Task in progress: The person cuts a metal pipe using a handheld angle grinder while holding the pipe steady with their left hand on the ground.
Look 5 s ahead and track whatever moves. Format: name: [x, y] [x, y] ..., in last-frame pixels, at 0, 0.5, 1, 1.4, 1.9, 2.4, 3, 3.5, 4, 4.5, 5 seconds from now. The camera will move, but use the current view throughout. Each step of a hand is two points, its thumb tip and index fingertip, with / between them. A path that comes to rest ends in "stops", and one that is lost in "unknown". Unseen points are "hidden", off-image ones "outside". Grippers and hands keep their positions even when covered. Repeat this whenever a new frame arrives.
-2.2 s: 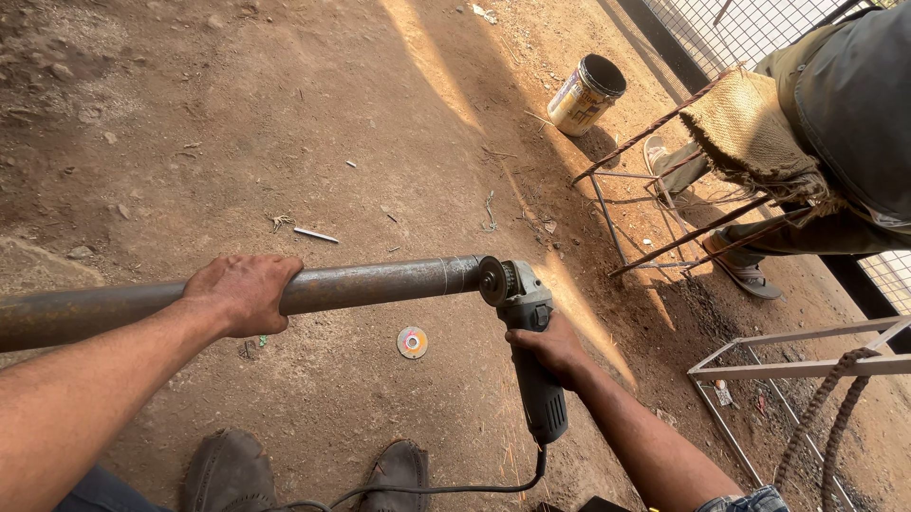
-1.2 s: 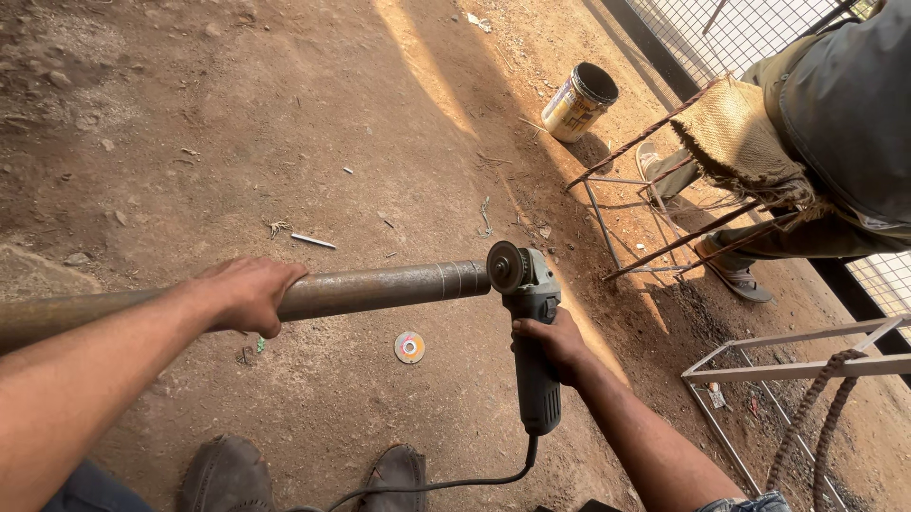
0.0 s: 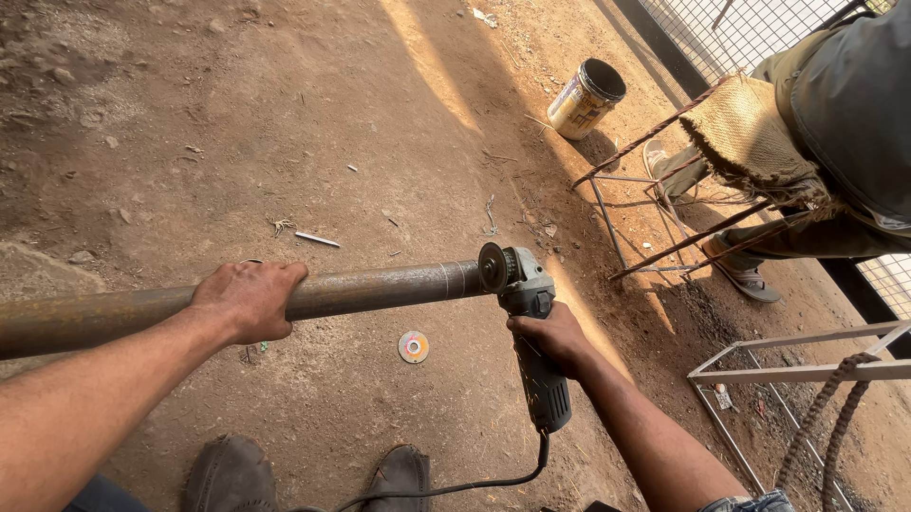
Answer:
left hand: [275, 321]/[293, 292] [276, 320]/[293, 293] [277, 322]/[293, 292] [279, 323]/[293, 294] [278, 322]/[294, 292] [277, 321]/[292, 291] [277, 323]/[293, 291] [276, 322]/[291, 293] [276, 321]/[291, 293] [266, 295]/[304, 268] [269, 307]/[286, 285]
right hand: [511, 326]/[520, 324] [511, 329]/[520, 326] [511, 330]/[520, 323] [511, 331]/[519, 326] [512, 335]/[521, 329] [509, 337]/[517, 326] [509, 340]/[518, 329] [509, 342]/[518, 329] [509, 345]/[518, 329] [526, 314]/[530, 310] [515, 322]/[521, 317]

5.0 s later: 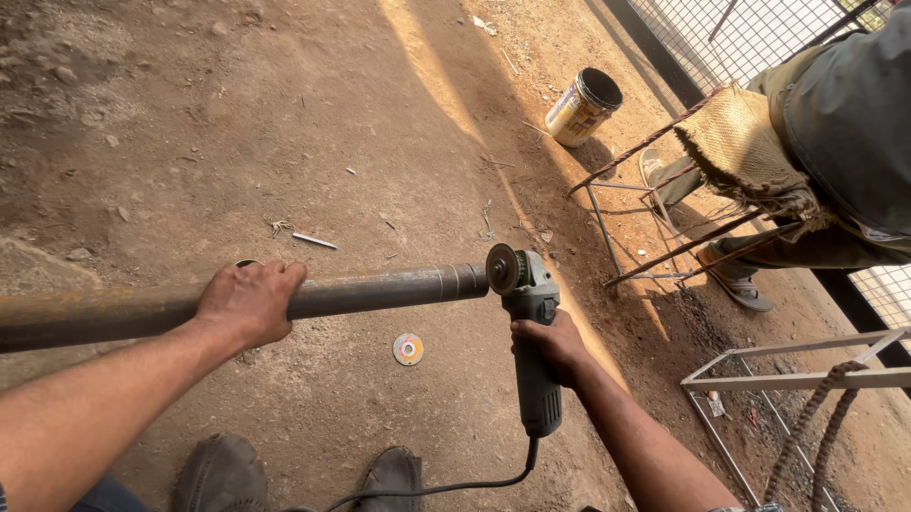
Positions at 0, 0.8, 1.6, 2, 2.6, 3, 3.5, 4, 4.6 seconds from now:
corded angle grinder: [534, 336] [532, 342] [531, 343] [530, 345] [530, 350] stops
right hand: [515, 329]/[521, 325] [510, 334]/[520, 330] [508, 335]/[517, 331] [507, 338]/[518, 332] [507, 344]/[518, 336] stops

